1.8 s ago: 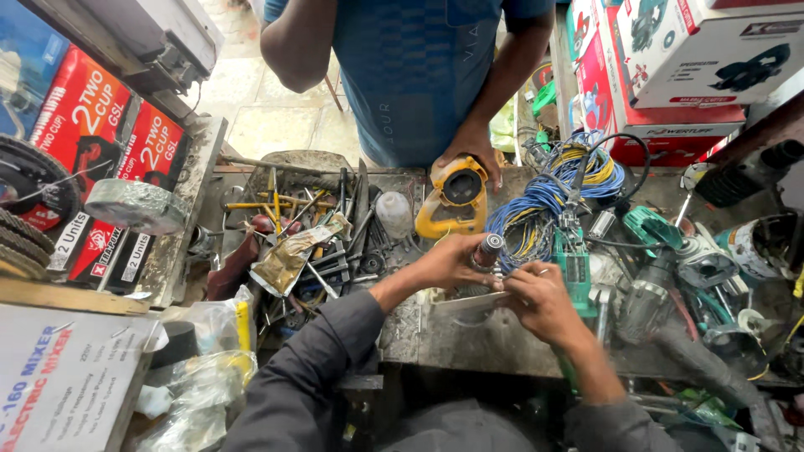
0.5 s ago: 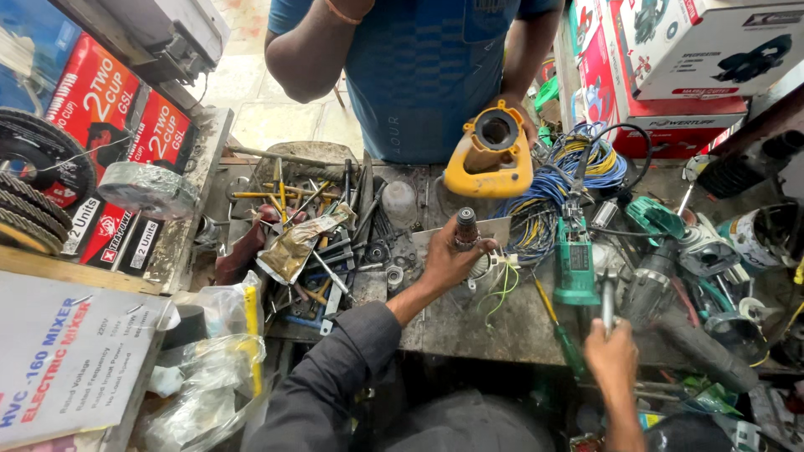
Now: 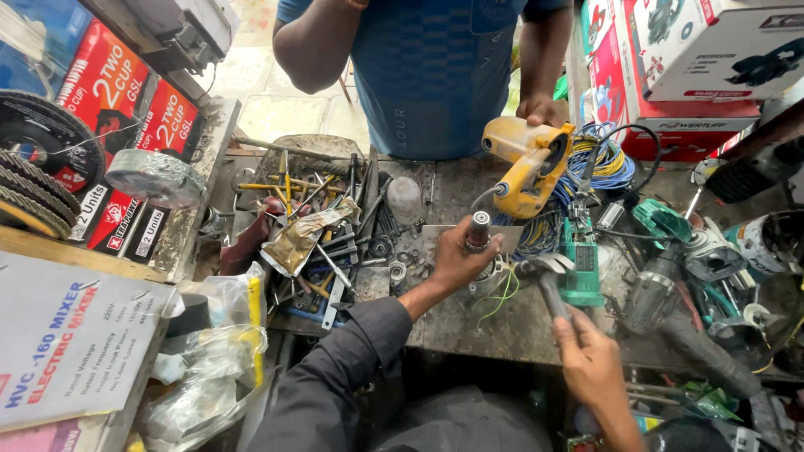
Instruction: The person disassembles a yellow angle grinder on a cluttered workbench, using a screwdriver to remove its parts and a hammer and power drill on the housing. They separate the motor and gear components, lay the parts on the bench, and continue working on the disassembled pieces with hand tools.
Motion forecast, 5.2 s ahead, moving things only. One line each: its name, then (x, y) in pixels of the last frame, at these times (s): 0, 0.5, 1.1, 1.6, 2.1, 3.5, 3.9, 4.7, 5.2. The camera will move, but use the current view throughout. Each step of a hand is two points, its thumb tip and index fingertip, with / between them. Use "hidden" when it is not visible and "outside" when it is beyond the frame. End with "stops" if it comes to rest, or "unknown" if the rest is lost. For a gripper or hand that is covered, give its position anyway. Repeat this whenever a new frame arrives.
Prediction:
motor armature with fan: (477, 236) (478, 238) (451, 225) (453, 240) (453, 241) (466, 256) (494, 274) (466, 291) (464, 291)
claw hammer: (551, 289) (562, 280) (548, 275) (541, 282) (537, 274) stops
left hand: (501, 238)/(486, 233) (501, 236)/(486, 234) (447, 198)/(454, 210) (448, 208)/(455, 222) (445, 212)/(453, 225) (454, 233)/(470, 245) (475, 269)/(468, 280) (503, 328)/(487, 267) (497, 330)/(487, 271)
right hand: (563, 323)/(562, 309) (563, 315)/(572, 292) (543, 303)/(560, 274) (534, 299)/(552, 277) (466, 275)/(482, 257) (465, 284)/(494, 258) (504, 288)/(532, 262) (493, 297)/(496, 278) (488, 302)/(494, 281)

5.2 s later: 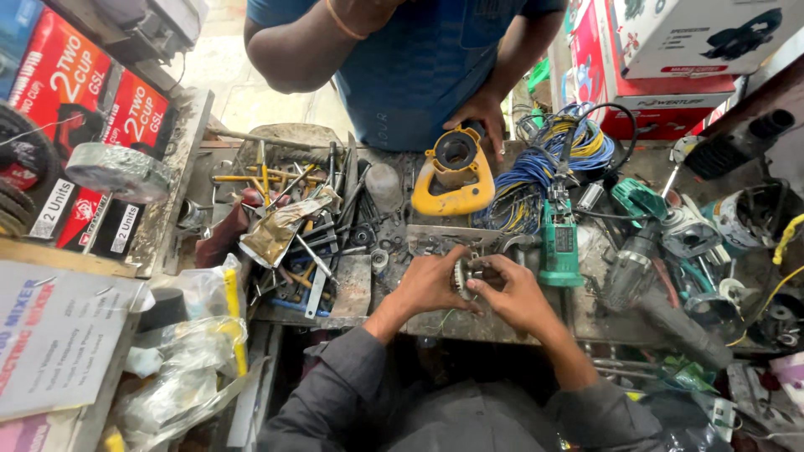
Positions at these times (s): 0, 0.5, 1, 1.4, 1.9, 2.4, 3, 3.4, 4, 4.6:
motor armature with fan: (446, 275) (422, 265) (386, 286) (375, 302) (375, 296) (385, 274) (424, 286) (435, 284) (442, 292) (427, 293)
metal bearing puller: hidden hidden hidden hidden hidden (420, 211) (493, 244) (480, 257) (472, 269) (445, 276)
left hand: (479, 312)/(468, 254) (457, 289)/(437, 239) (417, 310)/(390, 258) (407, 324)/(378, 270) (406, 322)/(377, 266) (413, 293)/(385, 248) (453, 302)/(419, 257) (458, 294)/(437, 257) (465, 305)/(449, 266) (454, 299)/(442, 272)
right hand: (469, 284)/(476, 264) (448, 270)/(451, 251) (392, 236)/(370, 214) (378, 223)/(373, 220) (389, 228)/(373, 204) (419, 219)/(426, 197) (480, 242)/(485, 233) (485, 242)/(492, 236) (486, 248)/(486, 248) (443, 253)/(458, 246)

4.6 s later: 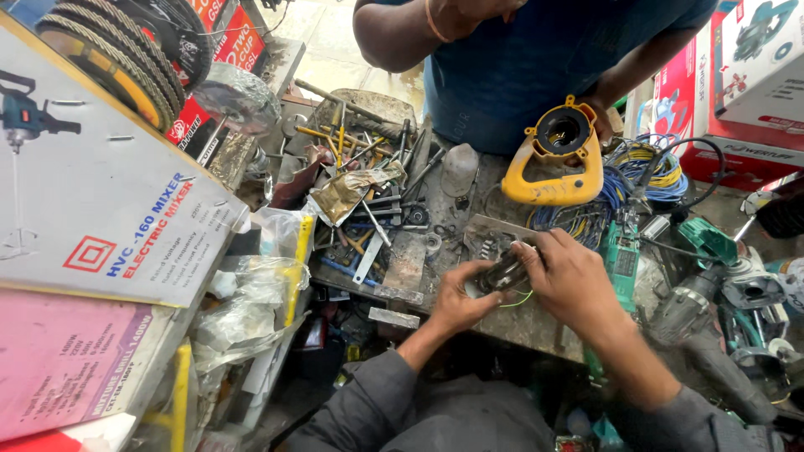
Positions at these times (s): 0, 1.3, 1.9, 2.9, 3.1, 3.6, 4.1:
motor armature with fan: (477, 285) (476, 280) (491, 289) (471, 297) stops
metal bearing puller: (505, 271) (504, 269) (523, 276) (563, 272) (563, 275) (548, 274) (608, 207)
left hand: (505, 297)/(497, 268) (504, 288)/(497, 261) (513, 302)/(504, 270) (526, 326)/(521, 285) (514, 328)/(520, 291) (520, 331)/(526, 295) (519, 338)/(520, 298)
right hand: (519, 247)/(531, 244) (528, 259)/(542, 252) (531, 268)/(533, 261) (577, 262)/(570, 259) (576, 264)/(566, 261) (561, 262)/(554, 261) (629, 198)/(618, 205)

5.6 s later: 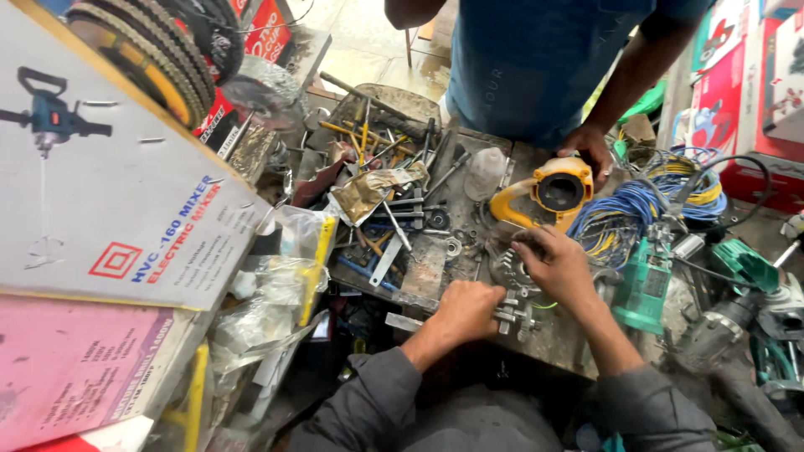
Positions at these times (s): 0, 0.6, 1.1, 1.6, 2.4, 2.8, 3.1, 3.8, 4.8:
metal bearing puller: (510, 310) (489, 304) (468, 295) (493, 292) (497, 286) (495, 290) (495, 290) (494, 285) (509, 289)
left hand: (492, 316)/(492, 304) (485, 312)/(474, 299) (486, 302)/(467, 297) (510, 302)/(500, 275) (507, 295)/(505, 269) (484, 294)/(504, 265) (488, 290)/(507, 262) (483, 285)/(496, 252) (504, 290)/(506, 257)
right hand: (517, 248)/(523, 239) (509, 275)/(515, 259) (619, 347)/(635, 341) (591, 371)/(624, 351) (692, 282)/(693, 277) (709, 264)/(705, 267) (699, 261)/(703, 265) (672, 295)/(671, 280) (542, 339)/(535, 318)

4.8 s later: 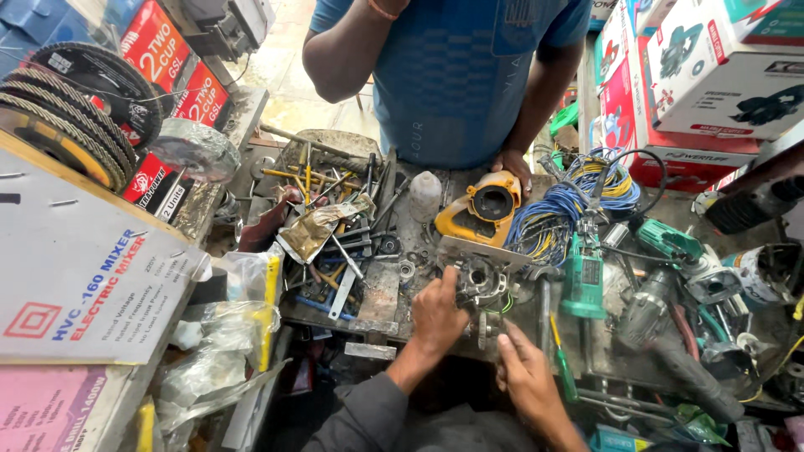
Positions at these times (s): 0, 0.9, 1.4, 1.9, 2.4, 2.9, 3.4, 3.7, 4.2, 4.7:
metal bearing puller: (462, 301) (467, 308) (464, 298) (468, 291) (463, 328) (461, 334) (432, 313) (404, 314) (406, 330) (403, 332)
dark-handled screwdriver: (506, 329) (485, 323) (483, 309) (486, 297) (487, 327) (485, 335) (448, 321) (421, 329) (424, 344) (415, 349)
left hand: (459, 303)/(455, 271) (471, 303)/(459, 280) (476, 305)/(470, 272) (479, 301)/(485, 292) (462, 342)/(467, 335) (460, 362)/(463, 349) (437, 327)/(432, 302) (402, 323)/(399, 299) (408, 331)/(396, 322) (410, 333)/(391, 324)
right hand: (502, 345)/(494, 325) (486, 330)/(486, 322) (489, 318)/(489, 316) (496, 305)/(500, 303) (493, 331)/(501, 333) (489, 337)/(493, 335) (453, 326)/(445, 337) (424, 331)/(425, 342) (423, 350)/(411, 353) (415, 354)/(411, 345)

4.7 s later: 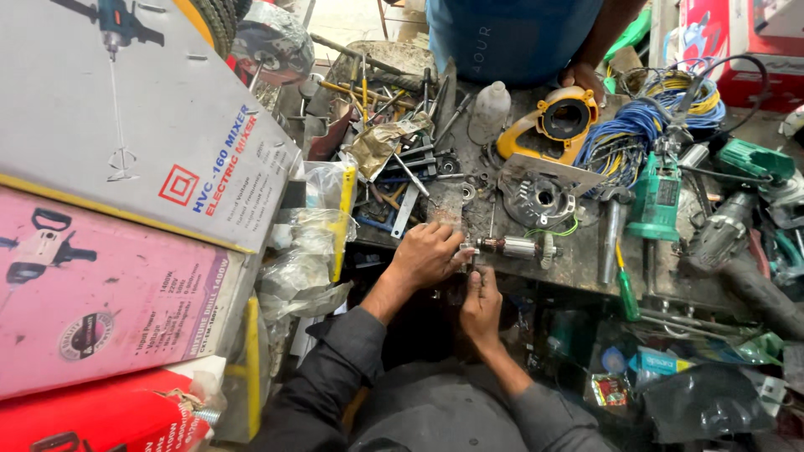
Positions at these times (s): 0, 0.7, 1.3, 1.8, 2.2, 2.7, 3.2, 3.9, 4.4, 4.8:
dark-handled screwdriver: (475, 269) (467, 272) (468, 280) (469, 286) (530, 269) (546, 197) (501, 202) (490, 213) (502, 220) (502, 219)
left hand: (475, 252)/(453, 244) (470, 257)/(449, 239) (475, 250)/(467, 224) (478, 275)/(468, 229) (483, 272)/(465, 233) (485, 270)/(459, 240) (481, 267)/(465, 235) stops
right hand: (476, 273)/(470, 266) (458, 254)/(455, 270) (462, 272)/(444, 280) (464, 292)/(458, 295) (533, 281)/(540, 262) (548, 186)/(546, 184) (506, 179)/(502, 180) (491, 201)/(489, 196) (509, 202)/(510, 199) (506, 205)/(506, 202)

